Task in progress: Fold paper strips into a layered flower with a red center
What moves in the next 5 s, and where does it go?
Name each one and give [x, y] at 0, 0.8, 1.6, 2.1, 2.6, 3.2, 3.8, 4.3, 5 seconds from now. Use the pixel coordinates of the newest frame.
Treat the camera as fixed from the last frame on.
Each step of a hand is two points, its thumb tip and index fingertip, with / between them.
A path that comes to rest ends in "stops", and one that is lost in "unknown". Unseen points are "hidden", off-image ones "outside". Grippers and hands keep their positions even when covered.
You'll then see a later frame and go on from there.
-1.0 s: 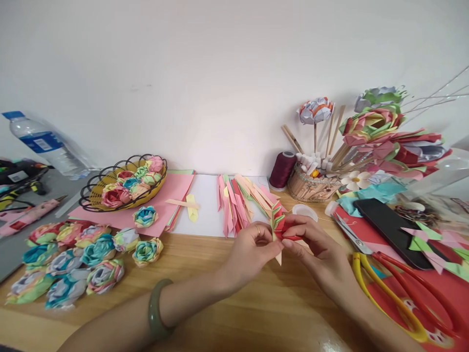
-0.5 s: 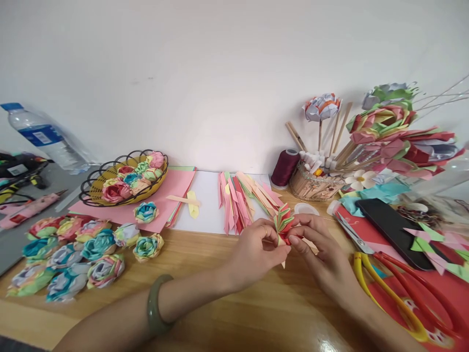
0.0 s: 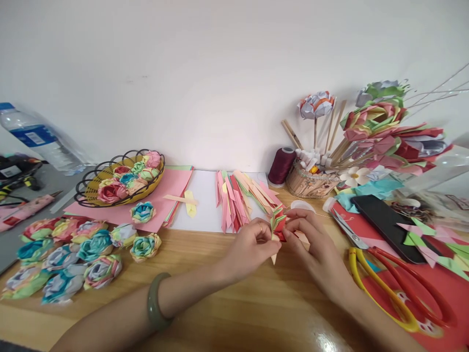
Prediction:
red and peach folded paper flower: [278, 225] [286, 230] [285, 236] [282, 241] [280, 243] [282, 242] [283, 248] [280, 251] [278, 250]
left hand: [280, 242]/[268, 248] [284, 237]/[277, 225] [273, 237]/[280, 237] [284, 236]/[283, 230] [274, 236]/[271, 236] [273, 238]/[275, 238] [283, 245]/[276, 242] [289, 252]/[273, 243] [286, 249]/[275, 242]
right hand: [286, 231]/[284, 236] [284, 240]/[283, 224] [289, 229]/[288, 217] [284, 236]/[281, 226] [277, 238]/[282, 237] [281, 242]/[286, 238] [285, 247]/[295, 256] [282, 244]/[289, 245] [284, 241]/[291, 247]

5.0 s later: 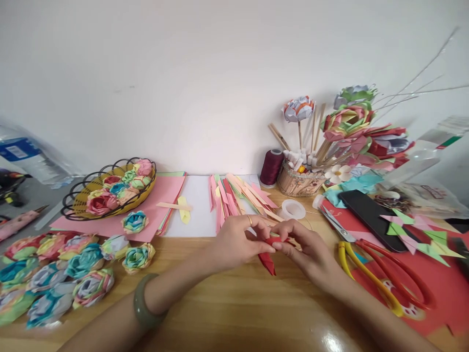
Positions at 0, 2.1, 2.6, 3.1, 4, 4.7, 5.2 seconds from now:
red and peach folded paper flower: [270, 249] hidden [286, 269] [255, 270] [251, 259] stops
green paper sheets: hidden hidden hidden [142, 58] [222, 154] [113, 183] [133, 178]
yellow wire-rimmed basket of paper flowers: [111, 191] [111, 191] [111, 191] [111, 191] [113, 184] outside outside

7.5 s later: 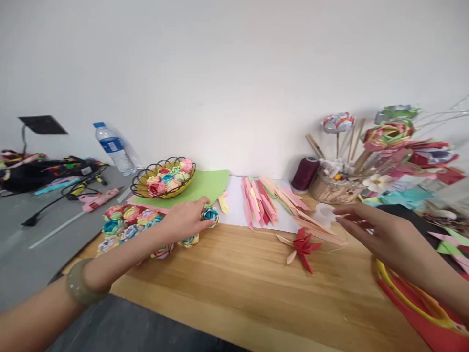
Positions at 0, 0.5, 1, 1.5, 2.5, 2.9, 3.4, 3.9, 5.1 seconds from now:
red and peach folded paper flower: [301, 245] [311, 239] [310, 219] [304, 227] [303, 228] [303, 228] [305, 235] [300, 238] [297, 239]
blue multicolored paper flower: [210, 216] [222, 223] stops
left hand: [214, 220]/[209, 206] [288, 237]/[285, 227] [306, 220]/[301, 214] [297, 234]/[293, 228] [294, 237]/[295, 236] [296, 237]/[290, 240] [303, 243]/[294, 239] [298, 245]/[291, 241] [287, 241]/[292, 244]
right hand: [338, 221]/[333, 216] [303, 245]/[304, 247] [305, 241]/[300, 241] [304, 230]/[299, 226] [302, 238]/[302, 242] [303, 237]/[303, 241] [300, 231]/[300, 241] [292, 238]/[291, 241] [299, 243]/[296, 244]

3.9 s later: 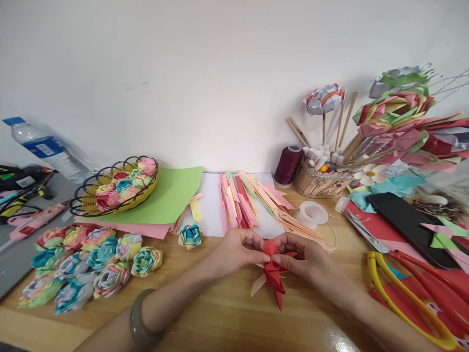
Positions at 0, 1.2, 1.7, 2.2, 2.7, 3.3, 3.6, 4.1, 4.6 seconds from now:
red and peach folded paper flower: [273, 267] [272, 263] [279, 253] [274, 238] [275, 247] [268, 245] [269, 244] [274, 252] [278, 257]
left hand: [275, 261]/[268, 254] [264, 253]/[270, 257] [277, 254]/[278, 221] [273, 253]/[271, 229] [272, 233]/[269, 239] [265, 228]/[259, 234] [262, 224]/[256, 231] [268, 230]/[274, 240] [278, 250]/[278, 237]
right hand: [268, 253]/[269, 254] [278, 255]/[274, 257] [293, 248]/[287, 249] [273, 240]/[281, 254] [271, 255]/[283, 264] [270, 250]/[283, 265] [272, 256]/[287, 267] [283, 239]/[279, 236] [282, 248]/[281, 248]

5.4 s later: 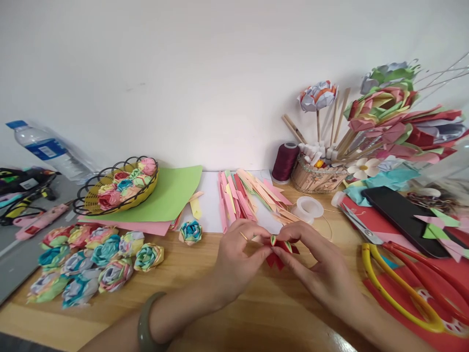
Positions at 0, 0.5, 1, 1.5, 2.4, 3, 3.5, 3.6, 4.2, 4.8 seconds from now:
red and peach folded paper flower: [276, 249] [276, 250] [273, 250] [272, 254] [275, 257] [275, 264] [270, 260] [271, 260] [269, 261] [265, 257]
left hand: [272, 246]/[273, 240] [272, 246]/[270, 246] [276, 247]/[269, 245] [275, 250]/[273, 248] [280, 252]/[267, 240] [279, 251]/[273, 246] [273, 249]/[269, 244] [274, 250]/[269, 243] [271, 251]/[267, 244] [265, 245]/[262, 241]
right hand: [278, 249]/[280, 247] [280, 247]/[285, 250] [281, 243]/[283, 250] [280, 248]/[284, 249] [276, 247]/[284, 241] [276, 250]/[276, 249] [272, 248]/[272, 248] [272, 248]/[273, 249] [271, 249]/[271, 248] [268, 246]/[269, 251]

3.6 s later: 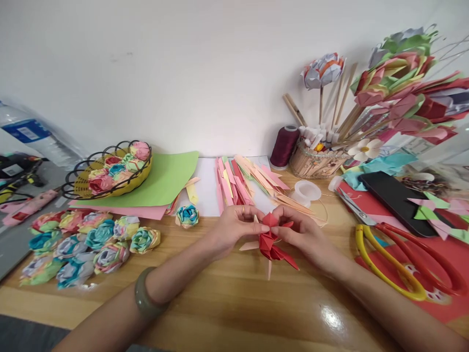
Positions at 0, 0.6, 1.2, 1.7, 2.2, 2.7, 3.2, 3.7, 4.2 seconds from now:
red and peach folded paper flower: [269, 239] [267, 241] [263, 237] [271, 233] [271, 211] [270, 215] [272, 213] [273, 215] [276, 219]
left hand: [272, 229]/[267, 224] [269, 231]/[265, 224] [262, 226]/[260, 222] [264, 204]/[269, 203] [264, 217]/[268, 217] [272, 223]/[268, 222] [272, 223]/[267, 223] [272, 223]/[265, 225] [266, 210]/[258, 209]
right hand: [270, 227]/[271, 229] [269, 229]/[269, 229] [266, 227]/[266, 231] [279, 224]/[277, 226] [282, 215]/[282, 218] [277, 213]/[282, 224] [279, 212]/[287, 224] [283, 210]/[290, 222] [303, 197]/[293, 197]

